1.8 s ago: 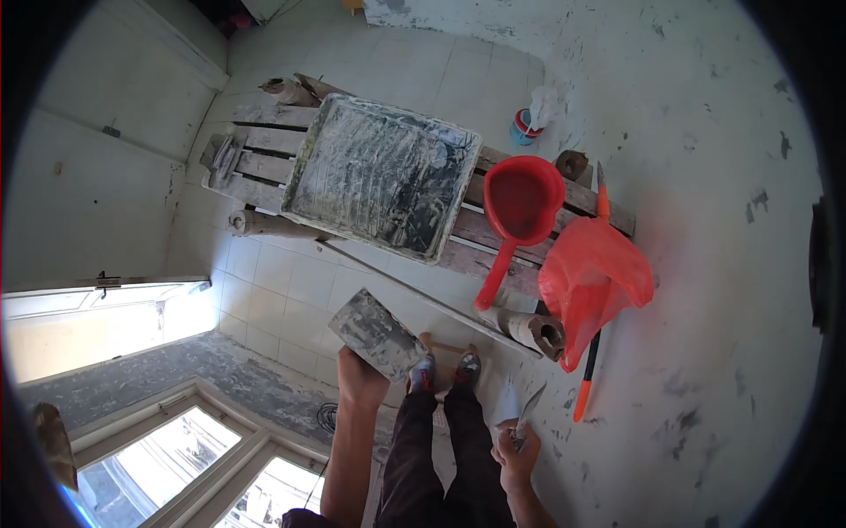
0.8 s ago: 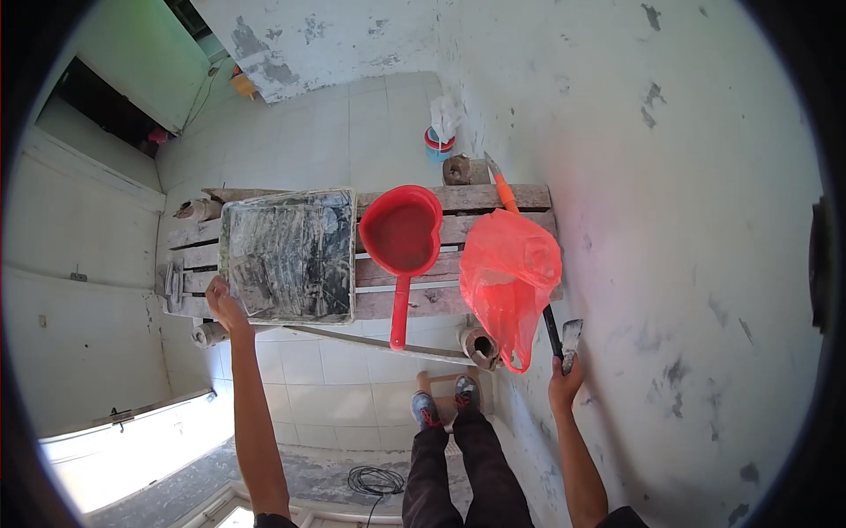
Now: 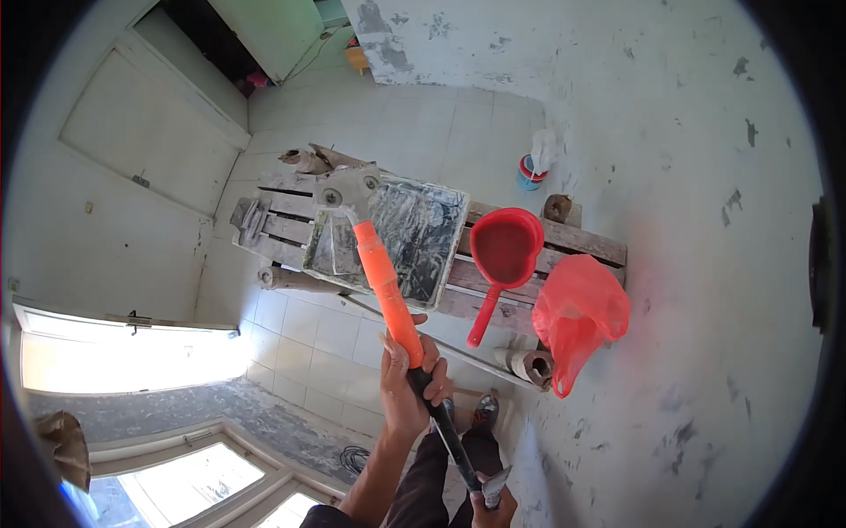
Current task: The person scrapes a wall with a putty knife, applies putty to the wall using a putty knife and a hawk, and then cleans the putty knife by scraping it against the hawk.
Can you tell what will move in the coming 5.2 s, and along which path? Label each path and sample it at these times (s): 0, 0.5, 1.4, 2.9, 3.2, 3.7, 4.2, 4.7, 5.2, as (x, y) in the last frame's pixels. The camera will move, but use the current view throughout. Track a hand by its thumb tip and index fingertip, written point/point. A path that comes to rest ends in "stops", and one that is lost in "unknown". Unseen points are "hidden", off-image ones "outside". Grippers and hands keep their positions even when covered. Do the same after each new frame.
putty knife: (493, 491) (357, 380) (296, 422) (316, 429) (332, 464) (316, 435) (344, 447) (303, 422) (342, 431)
long scraper with orange and black handle: (418, 376) (318, 466) (328, 518) (314, 516) (292, 506) (296, 517) (296, 507) (299, 509) (292, 505)
left hand: (381, 337)/(421, 320) (322, 458)/(335, 454) (329, 516)/(330, 503) (342, 518)/(337, 504) (309, 501)/(320, 499) (329, 520)/(329, 509) (322, 508)/(329, 502) (333, 512)/(335, 499) (328, 512)/(332, 504)
right hand: (474, 493)/(483, 486) (372, 394)/(365, 389) (311, 449)/(305, 431) (332, 445)/(327, 441) (340, 471)/(342, 472) (326, 445)/(325, 440) (348, 463)/(345, 455) (320, 445)/(308, 427) (346, 449)/(350, 436)

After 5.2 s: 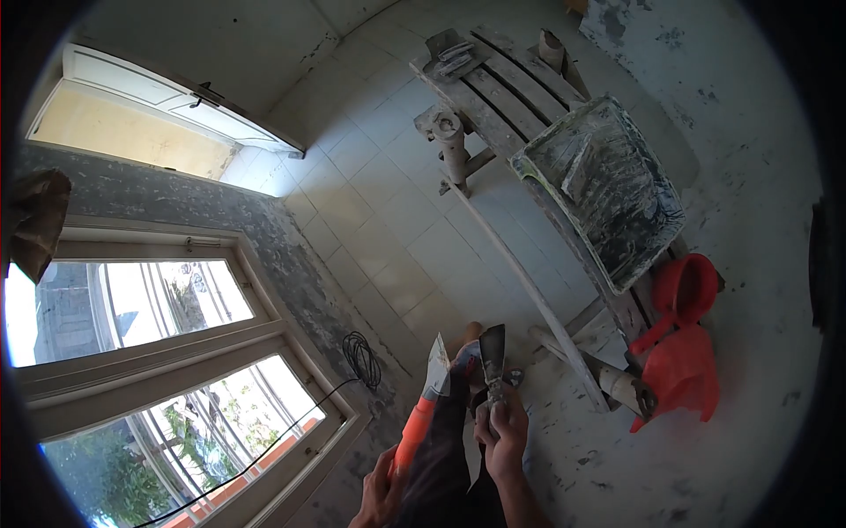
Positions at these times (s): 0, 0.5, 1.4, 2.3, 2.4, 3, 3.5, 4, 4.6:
putty knife: (493, 376) (511, 401) (499, 384) (500, 399) (496, 396) (465, 338) (491, 390) (534, 323) (475, 370)
long scraper with orange and black handle: (398, 467) (366, 469) (370, 473) (364, 478) (365, 481) (373, 485) (364, 481) (380, 479) (383, 485)
left hand: (404, 465)/(401, 448) (385, 465)/(373, 441) (388, 474)/(378, 449) (383, 480)/(373, 454) (383, 482)/(373, 456) (389, 489)/(382, 464) (385, 484)/(376, 458) (391, 482)/(386, 462) (376, 470)/(406, 462)
right hand: (494, 404)/(495, 386) (540, 409)/(527, 399) (545, 384)/(513, 382) (546, 395)/(513, 397) (542, 390)/(507, 394) (503, 340)/(480, 334) (524, 388)/(505, 389) (548, 342)/(537, 331) (499, 379)/(480, 385)

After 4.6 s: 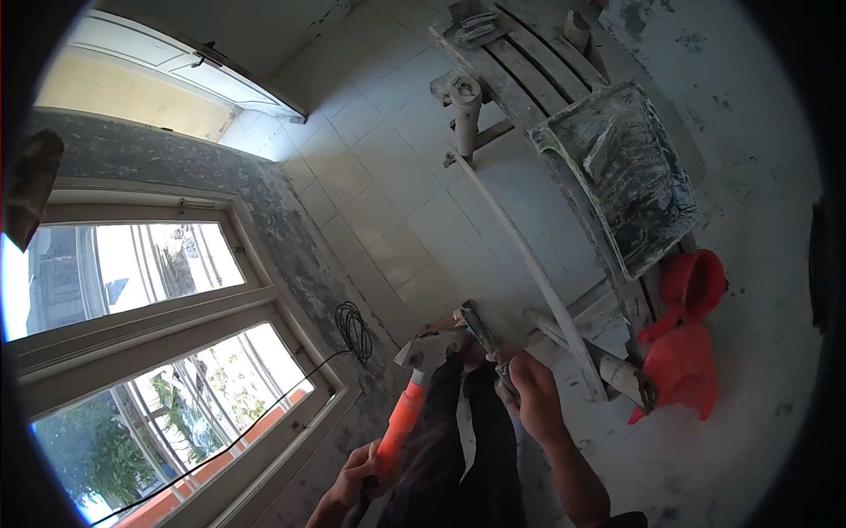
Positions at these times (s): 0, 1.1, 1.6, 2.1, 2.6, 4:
putty knife: (489, 347) (433, 373) (454, 366) (442, 366) (471, 354) (492, 376)
long scraper with orange and black handle: (382, 470) (374, 464) (369, 467) (370, 468) (362, 466) (360, 462)
left hand: (376, 454)/(406, 445) (371, 450)/(397, 439) (365, 451)/(389, 442) (367, 454)/(387, 439) (358, 451)/(380, 440) (376, 459)/(372, 440)
right hand: (515, 358)/(493, 364) (449, 406)/(452, 385) (468, 395)/(472, 374) (460, 396)/(459, 375) (489, 377)/(487, 357) (525, 368)/(516, 356)

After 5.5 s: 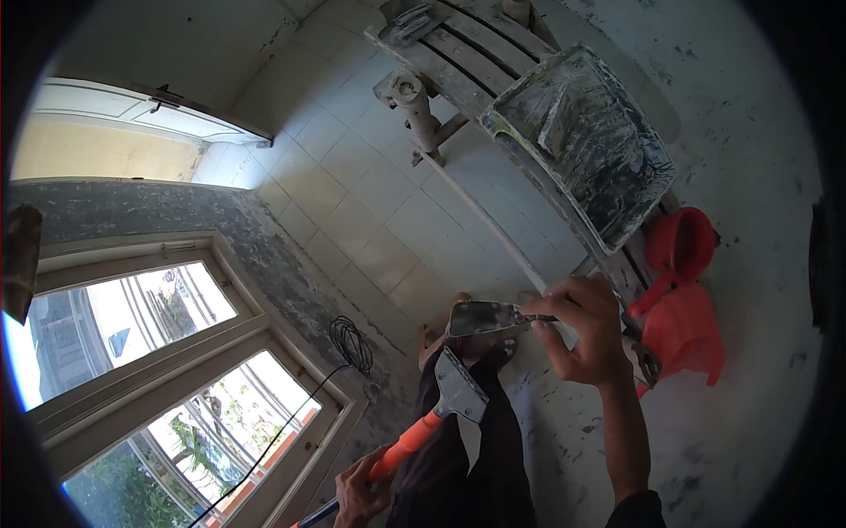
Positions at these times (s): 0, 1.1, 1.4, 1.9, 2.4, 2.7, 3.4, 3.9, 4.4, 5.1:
rectangular metal hawk trowel: (556, 120) (556, 120) (556, 120) (556, 120) (556, 120) (556, 120) (556, 120) (562, 129) (610, 246) (559, 329)
putty knife: (504, 317) (542, 336) (556, 352) (558, 355) (523, 410) (528, 402) (582, 331) (559, 367) (632, 372) (665, 365)
long scraper with orange and black handle: (377, 471) (371, 428) (360, 330) (420, 97) (444, 98) (441, 100) (471, 99) (460, 96) stops
left hand: (391, 470)/(385, 449) (412, 434)/(402, 410) (408, 330)/(404, 313) (457, 86)/(450, 61) (478, 85)/(475, 64) (475, 90)/(470, 70) (532, 76)/(527, 61) (572, 117)/(563, 115) (606, 234)/(620, 229) (572, 359)/(570, 322)
right hand: (541, 328)/(530, 316) (536, 343)/(538, 341) (550, 363)/(551, 356) (554, 367)/(553, 361) (521, 419)/(519, 414) (525, 413)/(522, 406) (572, 349)/(574, 345) (549, 381)/(552, 377) (626, 405)/(635, 381) (650, 405)/(664, 379)

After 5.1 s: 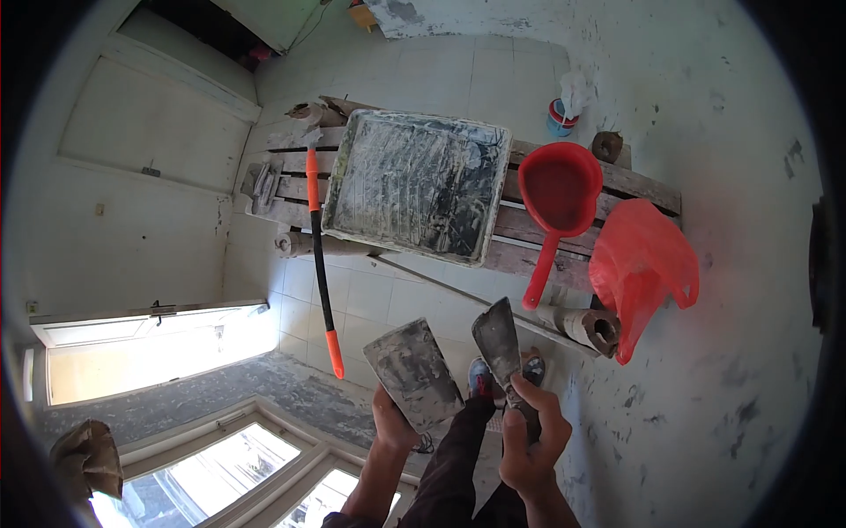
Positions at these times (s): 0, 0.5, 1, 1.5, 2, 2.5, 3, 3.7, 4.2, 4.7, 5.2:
rectangular metal hawk trowel: (414, 375) (406, 386) (428, 400) (419, 413) (421, 413) (439, 435) (440, 444) (443, 450) (411, 378) (482, 321) (616, 321)
putty knife: (508, 367) (466, 391) (451, 412) (469, 444) (467, 449) (457, 411) (447, 404) (521, 345) (549, 390) (665, 347) (707, 269)
left hand: (434, 395)/(417, 366) (421, 397)/(417, 375) (454, 420)/(436, 397) (439, 424)/(428, 399) (407, 412)/(423, 397) (420, 434)/(430, 407) (423, 440)/(432, 416) (429, 447)/(437, 433) (392, 377)/(408, 365) (465, 312)/(494, 288) (605, 313)/(624, 301)
right hand: (509, 415)/(514, 382) (488, 429)/(486, 403) (470, 447)/(464, 421) (487, 473)/(478, 453) (482, 480)/(475, 459) (474, 445)/(467, 421) (462, 437)/(458, 412) (522, 357)/(518, 354) (542, 406)/(557, 399) (667, 371)/(675, 357) (718, 285)/(720, 270)

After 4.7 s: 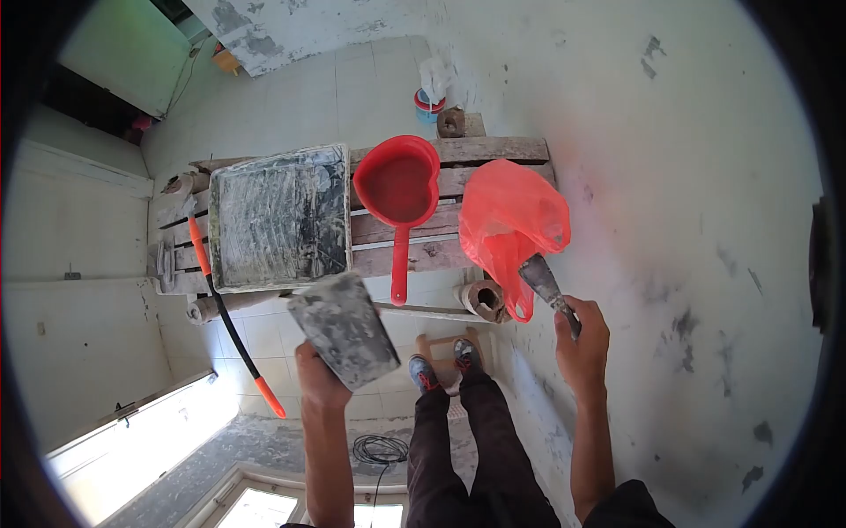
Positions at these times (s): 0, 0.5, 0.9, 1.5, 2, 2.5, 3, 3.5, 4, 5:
rectangular metal hawk trowel: (344, 331) (487, 287) (491, 261) (481, 278) (464, 267) (476, 254) (472, 271) (454, 317) (389, 387) (332, 453)
putty knife: (551, 294) (565, 205) (547, 241) (586, 264) (536, 209) (501, 224) (492, 219) (543, 241) (530, 263) (323, 267)
red plastic bag: (512, 224) (515, 220) (515, 212) (527, 216) (518, 218) (503, 211) (499, 216) stops
left hand: (323, 328)/(346, 299) (470, 284)/(489, 266) (477, 260)/(490, 241) (466, 278)/(484, 256) (448, 264)/(461, 243) (459, 249)/(478, 230) (450, 257)/(473, 232) (434, 305)/(454, 268) (363, 379)/(382, 342) (307, 446)/(318, 422)
right hand: (562, 316)/(567, 300) (583, 216)/(583, 200) (558, 252)/(560, 231) (608, 271)/(607, 255) (545, 218)/(547, 197) (509, 225)/(510, 209) (511, 226)/(508, 214) (562, 254)/(554, 241) (560, 283)/(545, 257) (347, 271)/(334, 261)

